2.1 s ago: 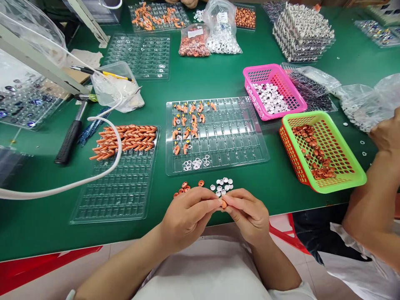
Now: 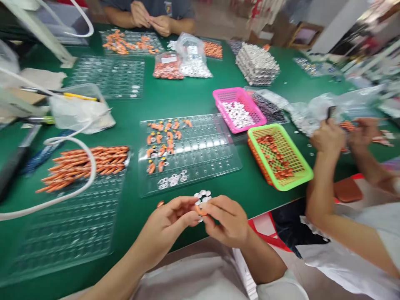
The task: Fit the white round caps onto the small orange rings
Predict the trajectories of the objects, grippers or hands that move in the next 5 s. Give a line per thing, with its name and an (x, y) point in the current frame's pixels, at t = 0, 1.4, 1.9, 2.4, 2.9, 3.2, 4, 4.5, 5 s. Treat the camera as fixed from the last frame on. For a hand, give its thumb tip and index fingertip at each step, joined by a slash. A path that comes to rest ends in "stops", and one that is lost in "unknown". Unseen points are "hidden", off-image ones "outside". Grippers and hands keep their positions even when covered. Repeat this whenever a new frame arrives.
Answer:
left hand: (197, 212)/(201, 203) (203, 218)/(202, 219) (204, 216)/(204, 215) (205, 217)/(207, 217) (203, 214)/(205, 217) (205, 213)/(200, 212) (205, 213)/(198, 215) (205, 213)/(203, 215) (201, 214)/(202, 219)

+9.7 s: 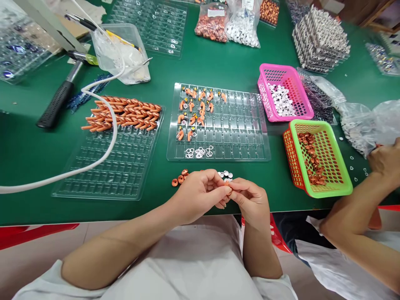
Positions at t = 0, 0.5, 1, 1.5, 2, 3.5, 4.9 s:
left hand: (233, 190)/(227, 192) (231, 185)/(223, 187) (232, 186)/(225, 186) (234, 187)/(225, 188) (228, 190)/(224, 191) (232, 192)/(229, 192) (234, 189)/(237, 189)

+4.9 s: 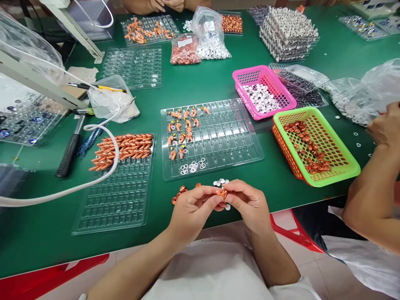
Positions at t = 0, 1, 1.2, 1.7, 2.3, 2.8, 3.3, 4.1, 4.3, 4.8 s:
small orange plastic part: (223, 194) (221, 202) (218, 202) (220, 203) (221, 197) (225, 198) (225, 202) stops
left hand: (223, 196)/(226, 196) (221, 204)/(224, 203) (221, 205)/(224, 205) (218, 204)/(222, 204) (219, 201)/(224, 199) (228, 201)/(224, 201) (227, 199)/(222, 204) (224, 196)/(222, 208) (225, 197)/(223, 207) (226, 194)/(224, 206)
right hand: (225, 197)/(225, 188) (225, 206)/(222, 199) (225, 207)/(217, 201) (222, 208)/(219, 199) (227, 202)/(223, 194) (229, 203)/(227, 195) (229, 208)/(226, 195) (225, 210)/(225, 200) (226, 210)/(226, 199) (228, 206)/(228, 197)

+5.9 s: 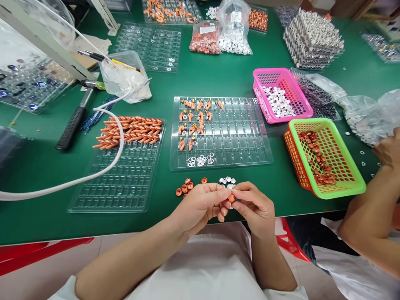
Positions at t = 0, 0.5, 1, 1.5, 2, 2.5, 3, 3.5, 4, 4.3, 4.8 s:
left hand: (233, 189)/(231, 202) (236, 192)/(230, 205) (229, 204)/(241, 200) (226, 205)/(238, 201) (226, 202)/(236, 201) (224, 202)/(232, 202) (225, 201)/(233, 201) (228, 197)/(232, 193) (226, 199)/(240, 195) (224, 199)/(236, 197) (222, 199)/(233, 196)
right hand: (233, 204)/(234, 194) (234, 202)/(233, 194) (237, 202)/(238, 195) (237, 204)/(235, 195) (236, 203)/(233, 194) (232, 204)/(229, 193) (234, 202)/(231, 193) (235, 201)/(230, 192) (235, 200)/(227, 195) (233, 198)/(226, 192) (231, 198)/(227, 190)

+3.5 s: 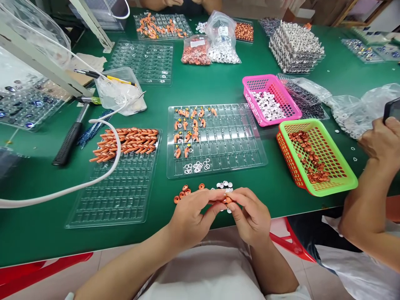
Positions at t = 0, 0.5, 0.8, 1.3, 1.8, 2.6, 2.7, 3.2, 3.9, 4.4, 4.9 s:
small orange plastic part: (228, 200) (226, 201) (225, 201) (225, 201) (225, 200) (224, 204) (224, 204) (224, 208) (222, 207) stops
left hand: (224, 202)/(228, 197) (223, 204)/(235, 199) (220, 203)/(232, 201) (219, 203)/(229, 200) (219, 203)/(228, 201) (223, 211)/(225, 197) (224, 211)/(226, 197) (223, 213)/(227, 199) (222, 211)/(226, 200) (223, 210)/(223, 196) (220, 213)/(224, 199)
right hand: (232, 204)/(226, 196) (231, 203)/(223, 199) (229, 202)/(222, 197) (227, 202)/(223, 194) (227, 204)/(217, 197) (229, 208)/(219, 203) (228, 209)/(218, 205) (229, 213)/(219, 206) (227, 214)/(219, 202) (225, 211)/(215, 201) (225, 212)/(215, 204)

